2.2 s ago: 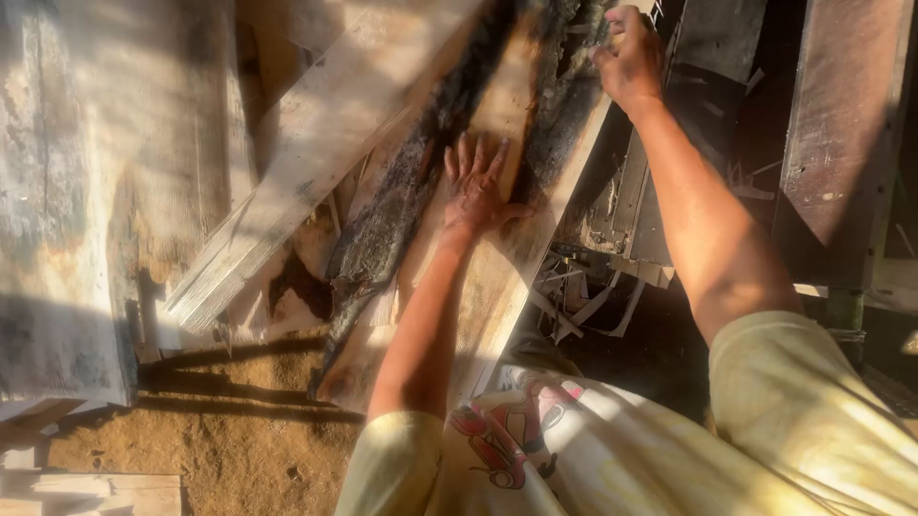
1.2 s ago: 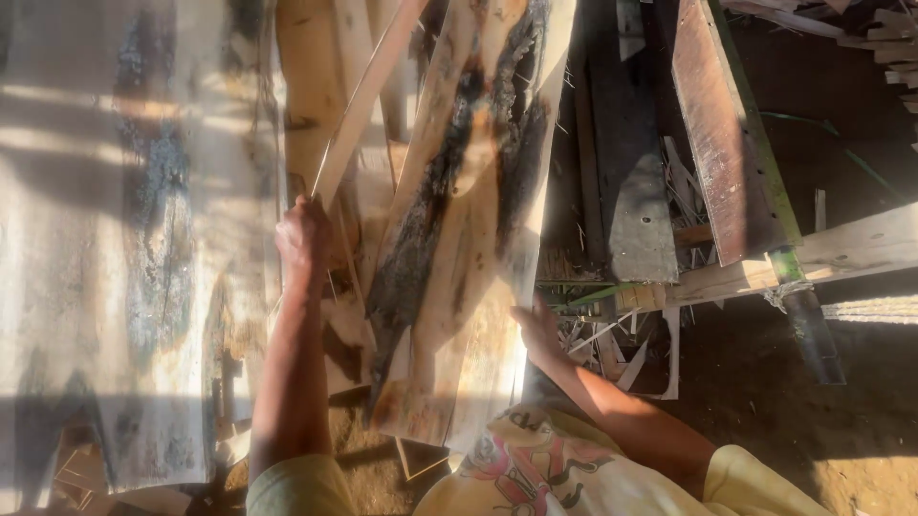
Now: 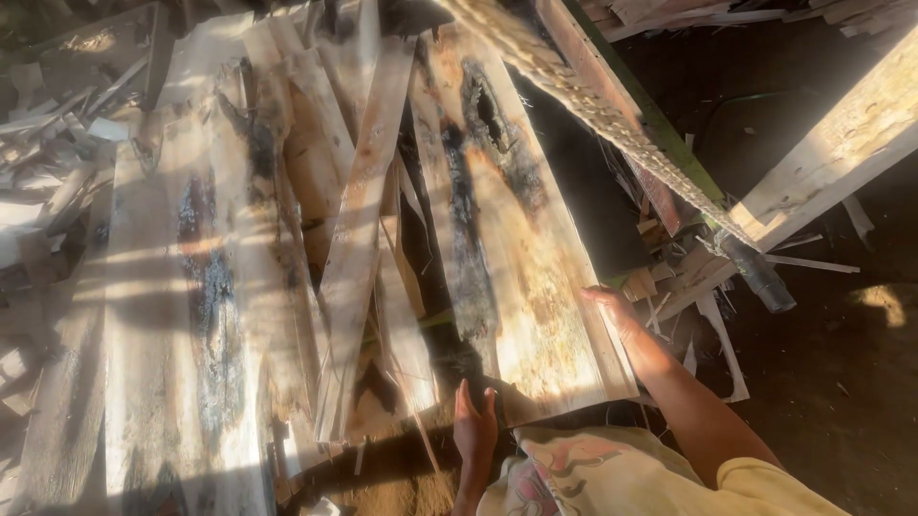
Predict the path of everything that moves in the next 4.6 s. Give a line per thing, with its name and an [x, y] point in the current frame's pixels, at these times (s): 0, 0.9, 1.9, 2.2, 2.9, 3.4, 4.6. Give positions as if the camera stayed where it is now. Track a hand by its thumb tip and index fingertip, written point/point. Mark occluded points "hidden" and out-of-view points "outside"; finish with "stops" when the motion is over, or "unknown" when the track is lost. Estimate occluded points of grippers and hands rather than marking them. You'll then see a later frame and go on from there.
wide veneer sheet with dark knot: [495, 208] [556, 228] [578, 180] [591, 168] [555, 218] [577, 206] [570, 182]
green cutter lever with rusty blade: [638, 129] [638, 129] [638, 129] [638, 129] [638, 129] [638, 129] [681, 125]
left hand: [487, 390]/[465, 380] [531, 340]/[530, 339] [619, 254]/[597, 244] [595, 257]/[610, 256] [537, 317]/[539, 317] [582, 341]/[566, 319] [559, 322]/[552, 317]
right hand: [583, 292]/[577, 293] [647, 285]/[642, 283] [650, 275]/[644, 266] [602, 257]/[598, 245] [642, 328]/[629, 328] [727, 275]/[704, 279] [764, 264]/[752, 228]

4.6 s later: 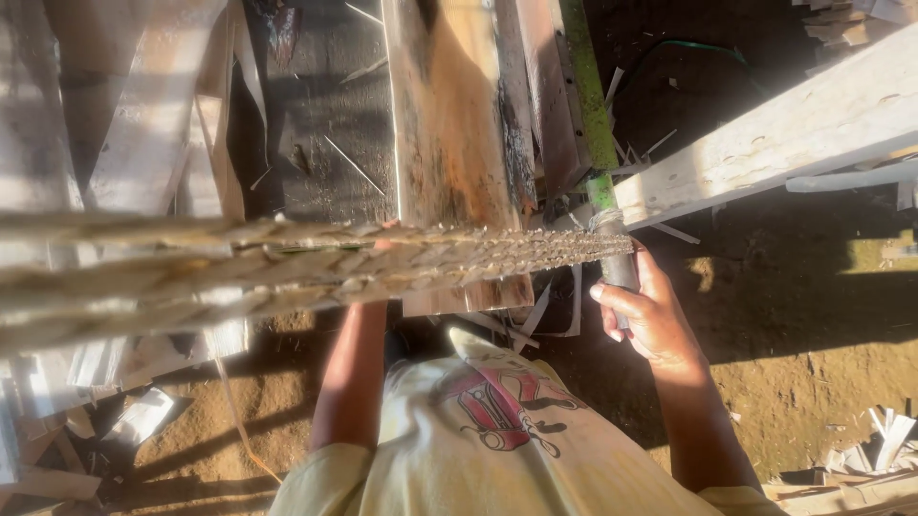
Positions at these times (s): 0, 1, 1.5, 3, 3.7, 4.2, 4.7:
wide veneer sheet with dark knot: [456, 107] [452, 125] [455, 115] [450, 90] [432, 109] [422, 116] [386, 102]
green cutter lever with rusty blade: [574, 79] [549, 94] [552, 90] [519, 106] [533, 67] stops
left hand: [416, 274]/[412, 265] [430, 291]/[430, 271] [427, 249]/[427, 232] [426, 185]/[417, 167] [397, 268]/[405, 261] [432, 271]/[415, 242] [351, 181]/[360, 179]
right hand: [598, 288]/[605, 237] [580, 298]/[590, 242] [575, 298]/[588, 243] [524, 299]/[537, 275] [494, 299]/[490, 291] [477, 297]/[475, 261] [423, 312]/[425, 269]

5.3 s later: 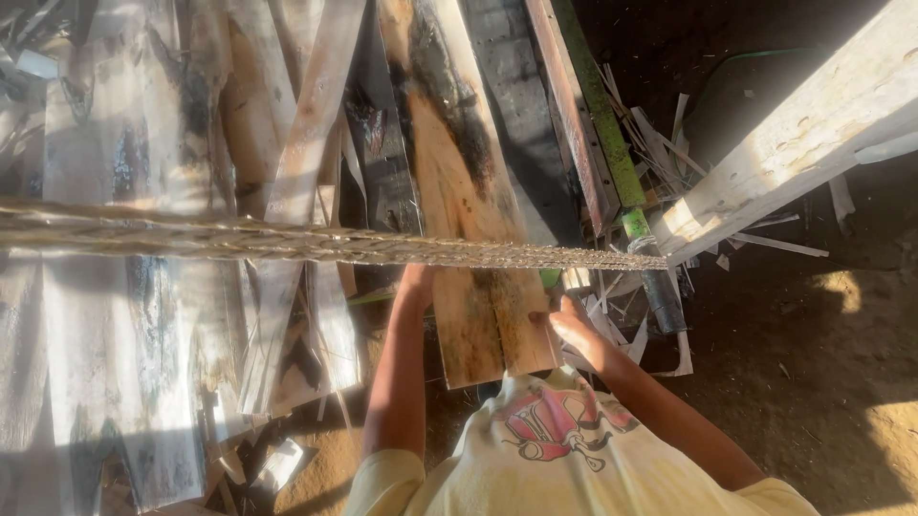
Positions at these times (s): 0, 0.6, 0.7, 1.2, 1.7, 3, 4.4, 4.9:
wide veneer sheet with dark knot: [459, 165] [357, 291] [351, 283] [369, 290] [376, 295] [376, 279] [384, 238] [390, 265]
long jagged bark scrap: hidden hidden hidden hidden hidden hidden [390, 142] [227, 248]
left hand: [439, 249]/[446, 246] [307, 409]/[306, 387] [306, 428]/[304, 405] [324, 444]/[316, 411] [333, 441]/[331, 416] [337, 426]/[338, 419] [355, 444]/[354, 444] [357, 432]/[352, 432]
right hand: [535, 311]/[542, 285] [460, 301]/[454, 281] [436, 274]/[432, 255] [393, 228]/[399, 216] [406, 258]/[399, 233] [426, 251]/[433, 227] [413, 174]/[423, 172] [304, 287]/[315, 275]

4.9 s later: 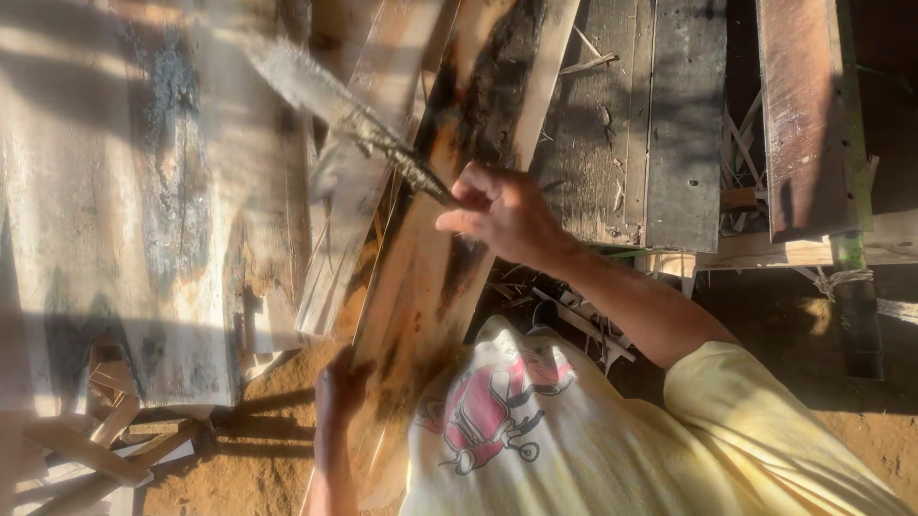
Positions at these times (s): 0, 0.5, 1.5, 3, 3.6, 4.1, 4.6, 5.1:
wide veneer sheet with dark knot: [452, 186] [456, 185] [450, 185] [460, 158] [473, 153] [483, 128] [488, 110] [456, 101]
left hand: [371, 362]/[361, 358] [370, 371]/[361, 352] [392, 364]/[388, 354] [444, 256]/[430, 243] [447, 249]/[433, 246] [440, 288]/[427, 288] [452, 211]/[439, 199] [441, 133]/[438, 131]

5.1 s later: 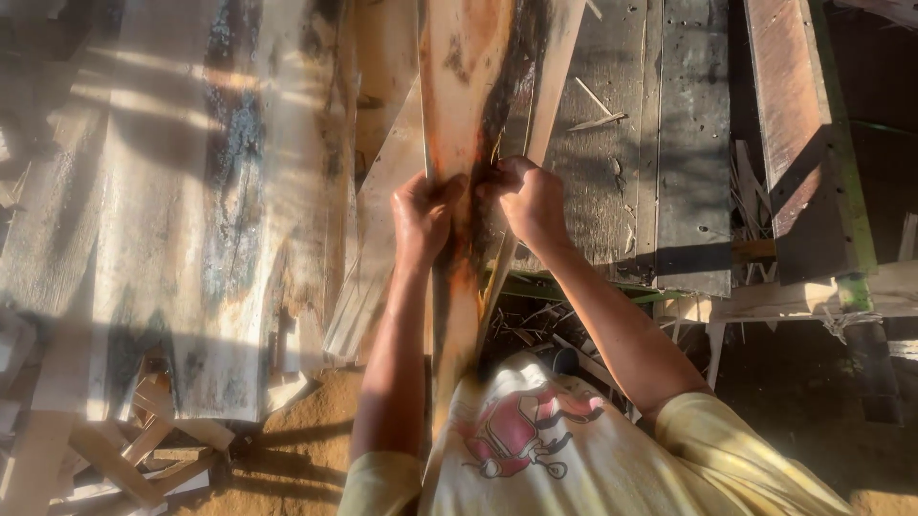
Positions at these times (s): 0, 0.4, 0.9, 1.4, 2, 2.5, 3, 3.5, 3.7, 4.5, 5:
wide veneer sheet with dark knot: [480, 151] [479, 157] [474, 175] [472, 184] [459, 183] [469, 177] [463, 174] [473, 174] [464, 181] [470, 166] [447, 164]
rough brown bark sliver: hidden hidden hidden hidden hidden hidden hidden [504, 201] [544, 190] hidden hidden
left hand: [465, 177]/[463, 175] [459, 182]/[455, 186] [461, 194]/[457, 192] [465, 211]/[466, 206] [458, 203]/[459, 202] [469, 212]/[470, 206] [467, 218]/[471, 210] [467, 216]/[468, 210] [456, 216]/[457, 209] [458, 207]/[460, 195] [435, 184]/[433, 171]
right hand: [487, 185]/[492, 172] [487, 190]/[490, 187] [476, 211]/[480, 199] [487, 213]/[477, 201] [468, 215]/[481, 188] [489, 198]/[492, 174] [480, 199]/[481, 184] [522, 191]/[522, 191] [565, 184]/[567, 180] [496, 186]/[501, 162] [482, 286]/[488, 283]

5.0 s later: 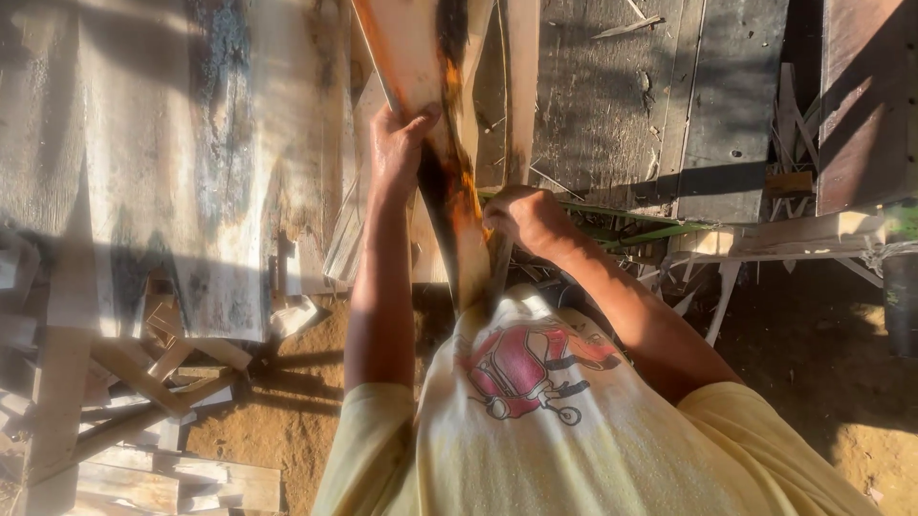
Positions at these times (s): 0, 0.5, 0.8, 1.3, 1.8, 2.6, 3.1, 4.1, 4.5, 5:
wide veneer sheet with dark knot: [448, 86] [442, 93] [496, 74] [554, 50] [547, 42] [531, 67] [528, 89] [537, 83] [541, 94] [535, 111]
short tan wood splinter: [491, 229] [586, 275] hidden hidden hidden hidden hidden hidden hidden hidden
pointed grey veneer scrap: hidden hidden hidden hidden hidden hidden [549, 73] [556, 90] outside [825, 124]
left hand: [435, 109]/[433, 94] [420, 91]/[414, 70] [471, 115]/[476, 97] [522, 126]/[525, 125] [514, 133]/[515, 129] outside [555, 144]/[550, 106] [562, 61]/[564, 76] outside [670, 187]/[668, 131]
right hand: [487, 224]/[493, 221] [606, 245]/[604, 241] [658, 102]/[668, 82] [568, 67]/[607, 35] [562, 70]/[574, 68] [591, 154]/[596, 152] [575, 107]/[570, 105] [579, 127]/[567, 122] [579, 137]/[575, 128] [607, 194]/[617, 174]

